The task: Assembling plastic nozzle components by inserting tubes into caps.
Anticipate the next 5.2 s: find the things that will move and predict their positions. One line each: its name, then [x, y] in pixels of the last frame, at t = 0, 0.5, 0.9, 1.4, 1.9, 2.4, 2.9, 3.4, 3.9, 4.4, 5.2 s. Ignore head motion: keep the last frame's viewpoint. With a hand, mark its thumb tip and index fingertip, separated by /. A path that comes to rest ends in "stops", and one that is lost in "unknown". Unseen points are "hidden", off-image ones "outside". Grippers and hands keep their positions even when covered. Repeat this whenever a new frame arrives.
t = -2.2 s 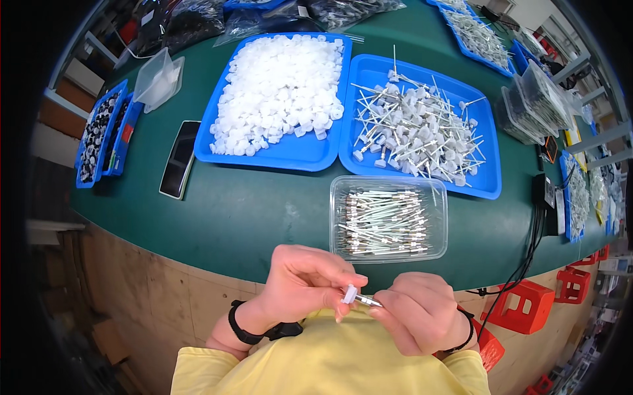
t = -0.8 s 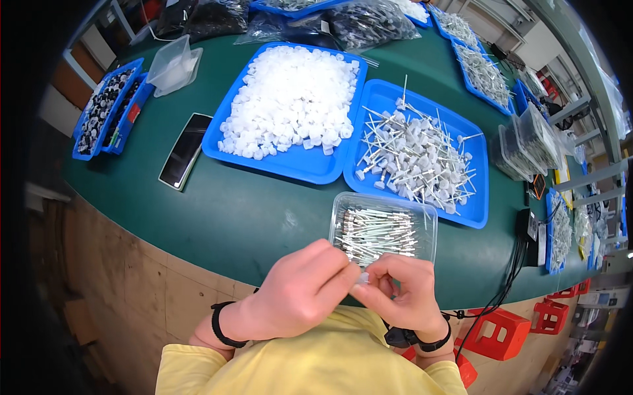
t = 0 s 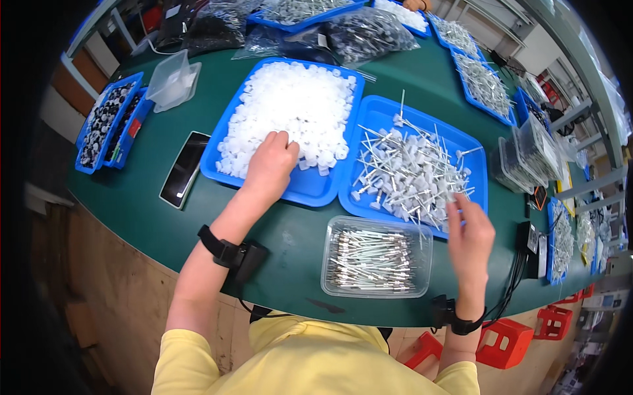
white plastic cap: hidden [285, 237] [299, 282] [315, 281] [330, 283] [350, 312] [333, 287] [323, 300] [323, 302] [321, 299] [317, 297]
thin tube with metal tip: hidden hidden hidden [420, 238] [415, 269] [403, 313] [403, 324] [380, 342] [382, 345] [366, 326] [358, 321]
left hand: [289, 163]/[289, 157] [285, 242]/[287, 225] [293, 289]/[305, 271] [306, 279]/[323, 262] [325, 289]/[334, 272] [345, 320]/[357, 295] [341, 294]/[354, 281] [346, 319]/[355, 311] [350, 323]/[352, 315] [344, 319]/[345, 315] [344, 308]/[343, 310]
right hand: [451, 208]/[453, 201] [364, 262]/[361, 256] [372, 245]/[369, 238] [421, 225]/[407, 228] [434, 249]/[400, 271] [383, 320]/[387, 307] [365, 324]/[380, 314] [348, 328]/[368, 325] [350, 329]/[368, 326] [353, 329]/[362, 329] [350, 327]/[352, 325]

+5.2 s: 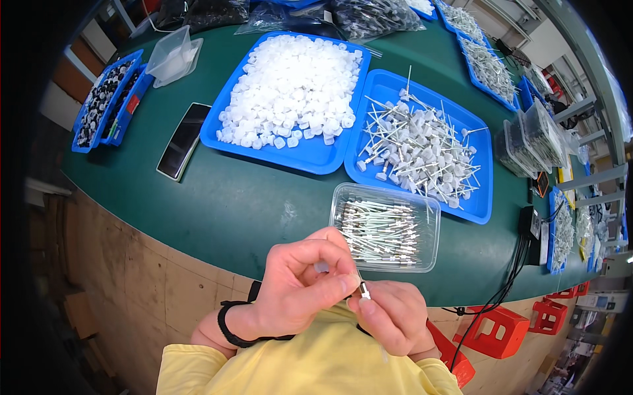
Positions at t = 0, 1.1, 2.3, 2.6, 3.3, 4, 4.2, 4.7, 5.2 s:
white plastic cap: [322, 266] [337, 264] [334, 270] [334, 270] [334, 266] [336, 268] stops
thin tube with metal tip: [366, 294] [389, 302] [384, 308] [384, 308] [377, 309] [355, 292] [350, 293] [378, 311] [378, 313]
left hand: [352, 278]/[350, 280] [330, 262]/[347, 247] [323, 274]/[344, 256] [324, 274]/[343, 256] [322, 269]/[342, 254] [323, 272]/[344, 252] [322, 272]/[343, 253] [319, 279]/[341, 258] [321, 278]/[340, 259]
right hand: [357, 302]/[360, 298] [359, 296]/[372, 284] [356, 304]/[370, 291] [357, 302]/[367, 295] [350, 302]/[362, 297] [356, 305]/[359, 295] [351, 305]/[356, 296] [350, 301]/[362, 289] [349, 302]/[365, 291]

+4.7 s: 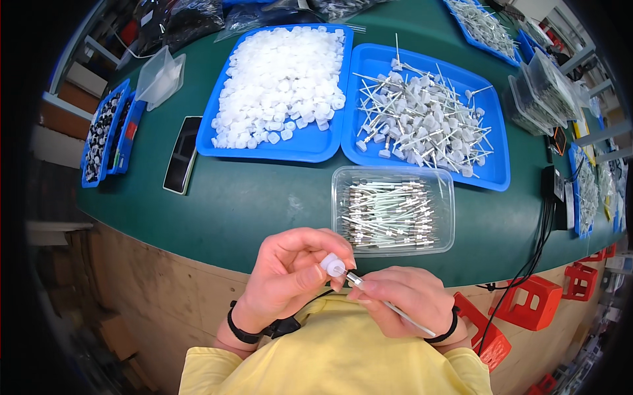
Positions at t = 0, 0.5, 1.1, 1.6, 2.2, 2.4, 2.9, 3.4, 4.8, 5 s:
white plastic cap: [332, 265] [334, 266] [320, 260] [315, 264] [318, 247] [319, 243] [389, 234] [403, 287] [355, 281] [354, 279]
thin tube with metal tip: [388, 303] [387, 306] [385, 304] [362, 288] [370, 278] [400, 300] [454, 278] [451, 317] [380, 302] [380, 301]
left hand: [317, 275]/[341, 249] [319, 275]/[340, 251] [332, 265]/[349, 258] [341, 274]/[339, 275] [322, 248]/[342, 235] [324, 244]/[345, 224] [387, 235]/[399, 215] [399, 308]/[411, 270] [345, 296]/[365, 260] unknown
right hand: [358, 294]/[366, 281] [357, 295]/[369, 283] [364, 300]/[372, 284] [362, 300]/[363, 292] [367, 294]/[369, 281] [376, 289]/[385, 278] [426, 272]/[439, 262] [417, 312]/[434, 302] [389, 313]/[396, 301] [388, 312]/[396, 299]

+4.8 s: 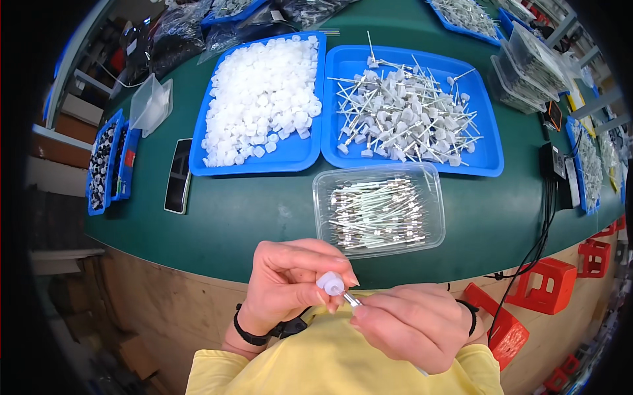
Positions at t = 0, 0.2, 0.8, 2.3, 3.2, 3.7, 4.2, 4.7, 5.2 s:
white plastic cap: [330, 283] [330, 282] [327, 275] [326, 273] [338, 270] [341, 272] [340, 294] [336, 293] [332, 301]
thin tube with metal tip: [356, 303] [355, 302] [348, 297] [347, 293] [383, 303] [365, 279] [362, 299] [357, 296] [352, 305]
right hand: [369, 314]/[371, 302] [367, 313]/[370, 300] [360, 313]/[363, 298] [350, 302]/[357, 291] [354, 303]/[361, 270] [368, 290]/[376, 275] [366, 306]/[372, 296] [364, 304]/[370, 297] [354, 308]/[362, 300]

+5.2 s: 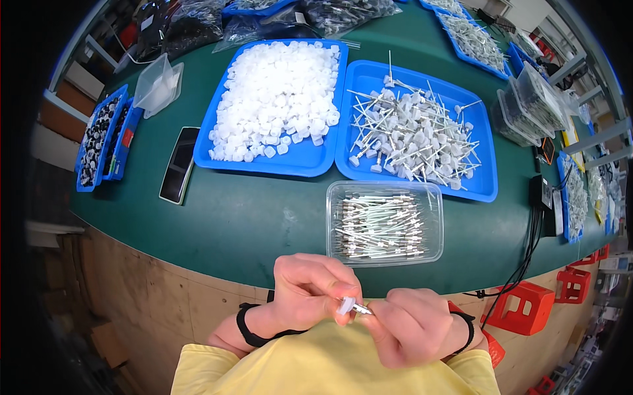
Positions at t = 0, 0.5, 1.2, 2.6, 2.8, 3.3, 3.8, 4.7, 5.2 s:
white plastic cap: [346, 305] [351, 274] [362, 282] hidden hidden hidden hidden hidden hidden
white plastic cap: hidden hidden hidden hidden [274, 146] [309, 237] [321, 241] [343, 249] [351, 257]
thin tube with metal tip: hidden hidden hidden hidden hidden [430, 209] [403, 256] [437, 230] [436, 257]
left hand: [348, 313]/[351, 294] [359, 281]/[361, 261] [342, 279]/[354, 267] [278, 148]/[280, 142] [271, 150]/[269, 146] [306, 231]/[303, 224] [357, 242]/[371, 257] [340, 242]/[361, 237] [338, 259]/[356, 247]
right hand: [365, 313]/[375, 305] [361, 270]/[361, 258] [372, 277]/[370, 271] [382, 221]/[378, 212] [390, 218]/[383, 208] [414, 201]/[409, 181] [410, 233]/[396, 210] [423, 233]/[413, 223] [412, 264]/[405, 256]

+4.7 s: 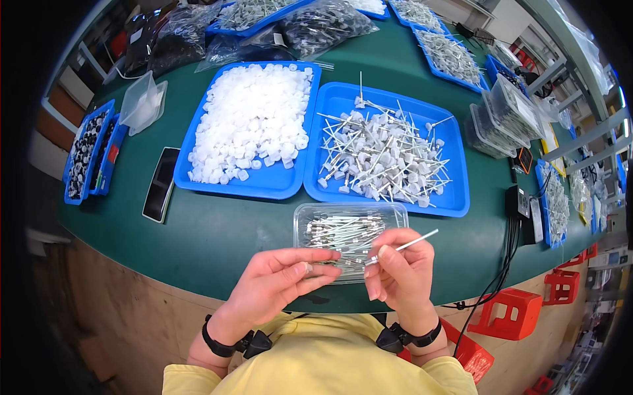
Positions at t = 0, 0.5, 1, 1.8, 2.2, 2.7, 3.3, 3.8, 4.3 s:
white plastic cap: [309, 268] [315, 275] [320, 298] [313, 299] [313, 298] [310, 294] [308, 292] [308, 293] [305, 280]
thin tube with metal tip: [398, 249] [396, 275] [383, 323] [366, 339] [360, 335] [353, 337] [352, 332] [350, 330] [342, 322]
left hand: [305, 262]/[327, 256] [302, 278]/[319, 266] [312, 306]/[325, 282] [307, 307]/[318, 283] [305, 307]/[316, 284] [305, 303]/[311, 278] [303, 299]/[310, 275] [303, 300]/[311, 278] [296, 285]/[313, 262]
right hand: [383, 251]/[373, 243] [372, 281]/[365, 274] [346, 322]/[360, 311] [344, 326]/[352, 312] [347, 327]/[350, 312] [342, 323]/[346, 308] [338, 321]/[342, 303] [335, 317]/[339, 301] [332, 320]/[338, 291]

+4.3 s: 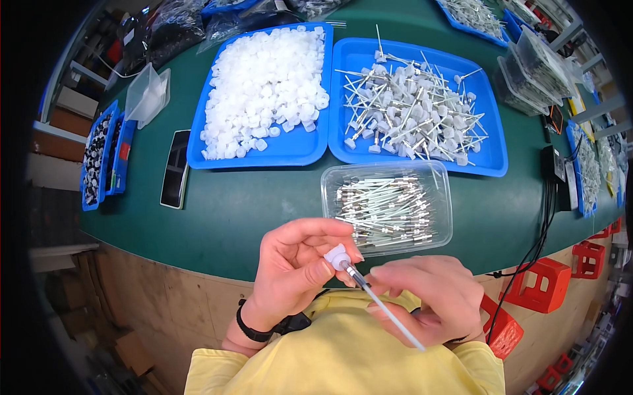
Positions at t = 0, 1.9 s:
white plastic cap: [337, 257] [352, 303]
thin tube with metal tip: [382, 305] [367, 304]
left hand: [327, 264]/[345, 235] [350, 307]/[359, 285]
right hand: [370, 303]/[377, 270] [368, 309]/[376, 299]

